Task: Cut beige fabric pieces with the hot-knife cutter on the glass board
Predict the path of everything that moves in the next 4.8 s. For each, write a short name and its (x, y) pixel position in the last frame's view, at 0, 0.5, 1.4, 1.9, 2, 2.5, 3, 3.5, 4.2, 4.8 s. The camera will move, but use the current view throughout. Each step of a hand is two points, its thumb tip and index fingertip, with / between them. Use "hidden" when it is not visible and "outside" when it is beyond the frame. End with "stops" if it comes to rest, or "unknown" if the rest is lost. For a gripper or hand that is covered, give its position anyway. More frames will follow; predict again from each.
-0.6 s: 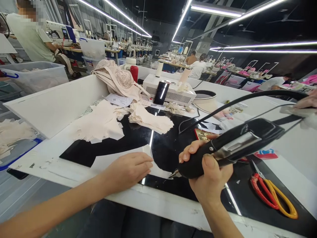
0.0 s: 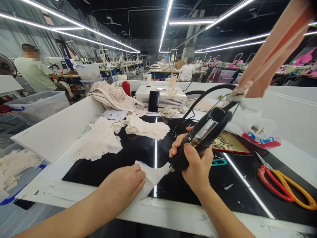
black hot-knife cutter: (202, 137) (195, 136) (184, 136) (193, 136) (193, 135) (191, 139) (193, 139) (190, 141) (187, 142) (192, 144)
beige fabric piece: (141, 182) (131, 189) (131, 187) (131, 187) (131, 188) (130, 188) (131, 187) (131, 187) (131, 188) (139, 179)
left hand: (143, 179)/(141, 187) (154, 185)/(161, 172) (152, 180)/(160, 172) (152, 180)/(154, 176) (152, 179)/(154, 175) (151, 181)/(154, 175) (151, 185)/(155, 175) (151, 184)/(155, 175) (151, 185)/(154, 174) (140, 181)/(143, 183)
right hand: (182, 142)/(187, 132) (177, 142)/(183, 137) (167, 142)/(172, 135) (175, 141)/(180, 134) (174, 141)/(180, 134) (172, 143)/(176, 137) (172, 145)/(177, 138) (170, 148)/(176, 136) (168, 147)/(175, 139) (169, 150)/(177, 138)

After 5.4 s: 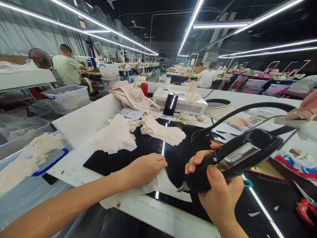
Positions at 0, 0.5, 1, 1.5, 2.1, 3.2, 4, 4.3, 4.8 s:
black hot-knife cutter: (233, 159) (249, 167) (256, 170) (220, 136) (217, 137) (227, 144) (227, 148) (224, 148) (259, 171)
beige fabric piece: (145, 186) (144, 188) (146, 190) (146, 191) (146, 191) (149, 192) (150, 190) (149, 189) (144, 178)
left hand: (159, 167)/(166, 169) (157, 169)/(163, 171) (154, 169)/(161, 172) (156, 171)/(162, 173) (156, 171)/(162, 173) (158, 177)/(159, 183) (156, 180)/(162, 183) (156, 180)/(162, 182) (167, 190)/(171, 191)
right hand: (206, 160)/(211, 149) (213, 167)/(216, 153) (210, 165)/(214, 151) (182, 135)/(190, 128) (178, 135)/(187, 129) (190, 143)/(198, 135) (189, 147)/(198, 139) (191, 147)/(200, 139) (215, 166)/(222, 153)

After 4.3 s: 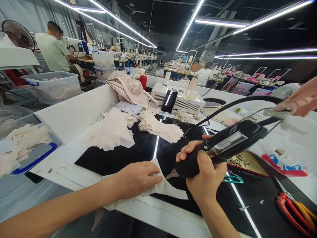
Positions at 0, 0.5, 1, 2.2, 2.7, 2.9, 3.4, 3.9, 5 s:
black hot-knife cutter: (221, 147) (257, 170) (253, 166) (218, 148) (237, 149) (247, 150) (282, 153) stops
beige fabric piece: (147, 186) (143, 176) (143, 175) (140, 177) (160, 181) (159, 175) (168, 129) (161, 128) (163, 130)
left hand: (154, 177)/(160, 180) (165, 188)/(169, 189) (158, 187)/(167, 190) (160, 188)/(167, 189) (165, 182)/(160, 177) (164, 170)/(159, 168) (160, 113)/(160, 111) (153, 114)/(150, 111) (110, 104)/(108, 105)
right hand: (199, 148)/(206, 139) (224, 169)/(229, 155) (223, 164)/(228, 152) (193, 148)/(200, 140) unknown

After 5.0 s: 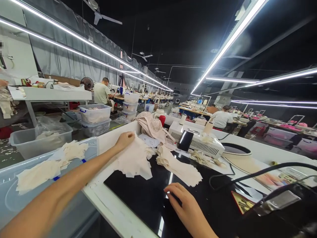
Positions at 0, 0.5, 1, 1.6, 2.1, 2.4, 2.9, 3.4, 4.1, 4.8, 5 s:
black hot-knife cutter: (275, 213) (275, 213) (275, 213) (275, 213) (275, 213) (275, 213) (275, 213) (271, 202) (232, 202) (215, 200) (218, 202)
beige fabric piece: (134, 157) (152, 193) (153, 202) (158, 202) (164, 191) (177, 215) (172, 215) (167, 208) stops
left hand: (138, 135)/(136, 135) (164, 171)/(158, 176) (171, 187)/(161, 190) (173, 183)/(165, 191) (178, 191)/(177, 192) (179, 229)/(180, 224) (167, 217)/(168, 223) (177, 236)/outside outside outside outside
right hand: (169, 192)/(164, 194) (161, 193)/(152, 191) (157, 216)/(156, 221) (161, 214)/(167, 227) (186, 200)/(182, 209) (210, 215)/(188, 193) outside/(206, 217) (283, 232)/(303, 200) (228, 203)/(251, 184) (222, 211)/(224, 205) (219, 209)/(238, 191)

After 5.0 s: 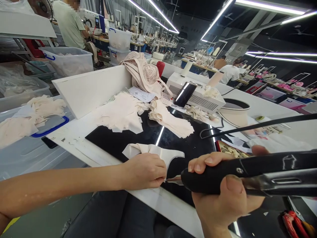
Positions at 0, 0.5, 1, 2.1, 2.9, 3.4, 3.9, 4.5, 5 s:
black hot-knife cutter: hidden (250, 175) (246, 175) (244, 176) (253, 172) hidden hidden (291, 143) (287, 140)
beige fabric piece: (154, 155) (153, 154) (153, 153) (152, 155) (152, 154) (152, 154) (153, 162) (148, 166) (146, 165)
left hand: (164, 178)/(162, 180) (165, 172)/(163, 176) (165, 169)/(165, 175) (162, 177)/(162, 182) (161, 178)/(163, 181) (161, 178)/(165, 178) (155, 186)/(159, 183) (173, 167)/(181, 166) (169, 169)/(179, 165)
right hand: (225, 167)/(256, 146) (220, 168)/(254, 146) (220, 168)/(252, 150) (221, 166)/(252, 146) (216, 161)/(249, 145) (216, 160)/(244, 144) (254, 159)/(292, 146) (233, 139)/(248, 140) (229, 139)/(243, 140)

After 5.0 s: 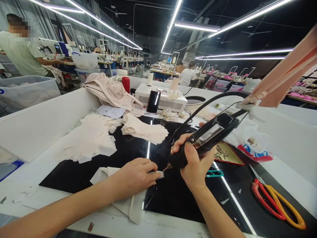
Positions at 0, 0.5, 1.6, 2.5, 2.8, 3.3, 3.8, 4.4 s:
black hot-knife cutter: (205, 139) (204, 139) (211, 142) (207, 146) (208, 146) (206, 147) (202, 142) (202, 142)
left hand: (153, 184)/(160, 176) (151, 181)/(160, 175) (152, 181)/(160, 176) (148, 174)/(157, 174) (148, 177)/(154, 176) (142, 178)/(150, 180) stops
right hand: (183, 141)/(194, 139) (183, 141)/(195, 136) (187, 143)/(199, 133) (183, 146)/(196, 135) (183, 148)/(198, 134) (183, 149)/(198, 132) (180, 143)/(192, 140) (180, 144)/(196, 129)

